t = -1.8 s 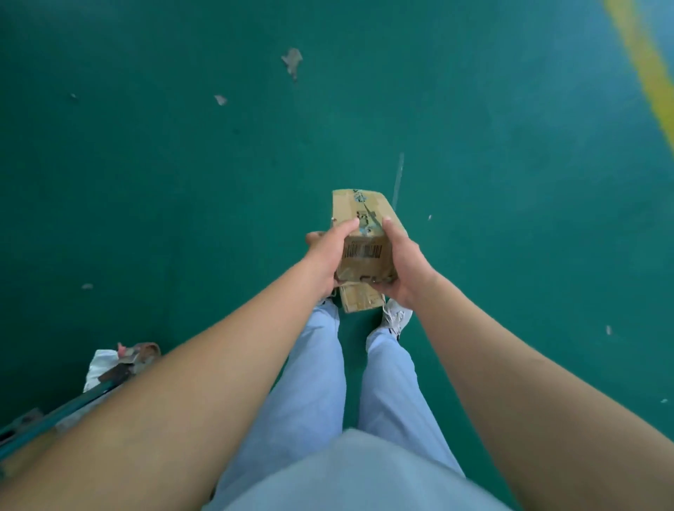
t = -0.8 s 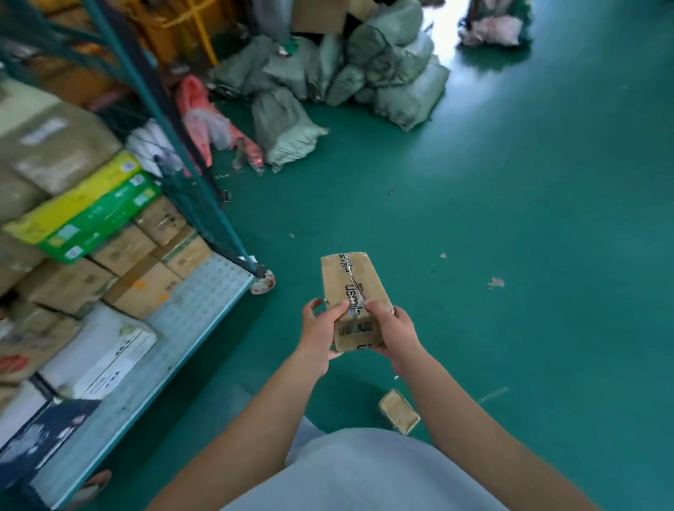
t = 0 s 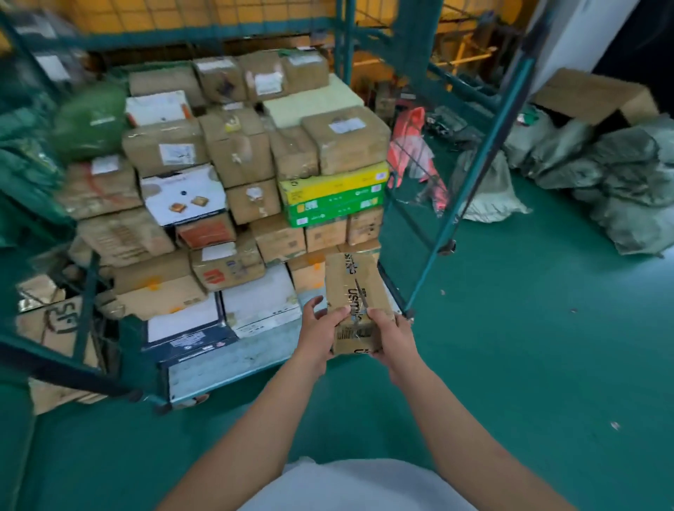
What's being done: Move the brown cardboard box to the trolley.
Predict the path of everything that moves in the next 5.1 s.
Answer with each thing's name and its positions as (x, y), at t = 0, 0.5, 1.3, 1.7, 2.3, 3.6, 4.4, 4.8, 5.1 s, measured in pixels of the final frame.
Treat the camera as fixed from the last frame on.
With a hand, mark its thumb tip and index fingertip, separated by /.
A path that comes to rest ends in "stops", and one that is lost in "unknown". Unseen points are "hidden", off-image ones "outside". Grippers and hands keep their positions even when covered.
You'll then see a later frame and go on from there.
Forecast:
brown cardboard box with usmile print: (355, 301) (274, 240) (290, 123) (278, 85) (229, 65) (224, 80) (213, 82) (212, 80) (213, 77)
left hand: (347, 308)/(326, 299) (270, 250)/(254, 248) (283, 131)/(270, 142) (272, 92)/(259, 105) (217, 77)/(200, 79) (212, 98)/(205, 88) (209, 106)/(201, 93) (210, 100)/(206, 92) (211, 97)/(208, 92)
right hand: (368, 311)/(378, 312) (291, 250)/(302, 251) (300, 128)/(304, 147) (288, 92)/(295, 111) (245, 58)/(251, 70) (253, 85)/(249, 82) (232, 79)/(236, 86) (236, 77)/(242, 89) (237, 74)/(241, 87)

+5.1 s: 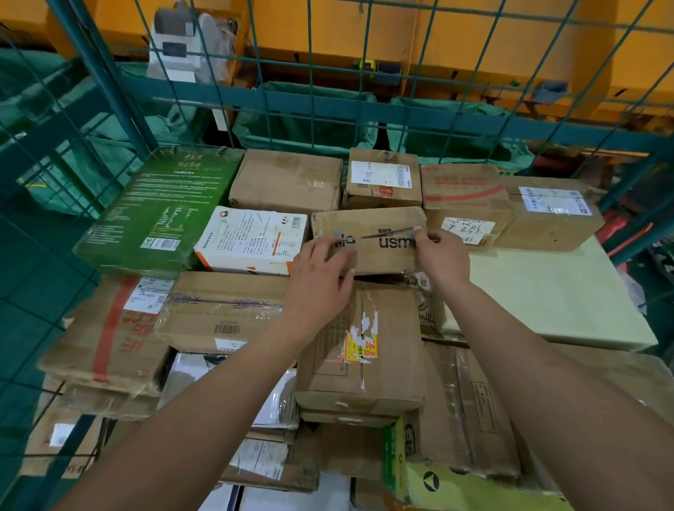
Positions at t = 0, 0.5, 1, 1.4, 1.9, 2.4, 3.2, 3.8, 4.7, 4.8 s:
brown cardboard box with usmile print: (371, 240) (366, 239) (374, 243) (363, 244) (359, 244) stops
left hand: (348, 271)/(349, 252) (341, 268)/(338, 249) (348, 260)/(347, 244) (335, 273)/(332, 242) (359, 281)/(350, 248) (512, 423)/(499, 398) unknown
right hand: (419, 225)/(414, 245) (417, 220)/(414, 241) (421, 226)/(426, 259) (401, 231)/(401, 246) (401, 246)/(421, 248) (555, 466)/(521, 446) unknown

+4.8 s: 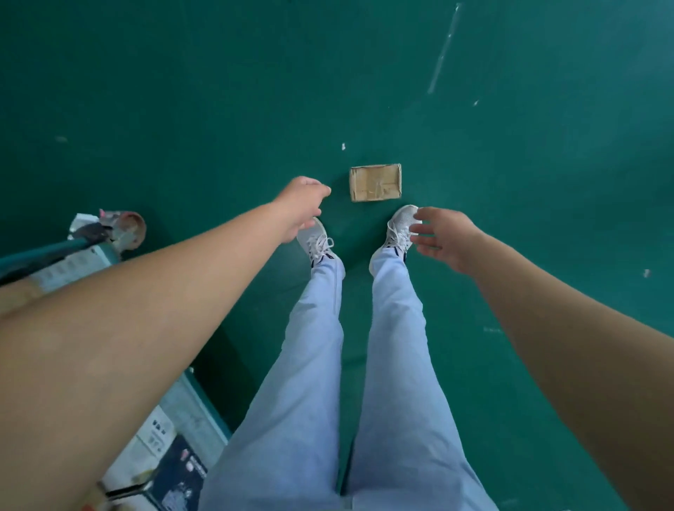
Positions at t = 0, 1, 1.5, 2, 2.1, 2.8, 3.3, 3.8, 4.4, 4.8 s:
small brown cardboard box with clear tape: (376, 182) (373, 185) (309, 173) (5, 254) outside outside outside outside outside outside
left hand: (328, 189)/(326, 190) (363, 169)/(352, 184) (281, 157)/(284, 190) outside/(38, 298) outside outside outside outside outside outside
right hand: (419, 216)/(412, 220) (389, 175)/(390, 182) (320, 157)/(347, 179) outside/(114, 225) outside/(65, 258) outside outside outside outside outside

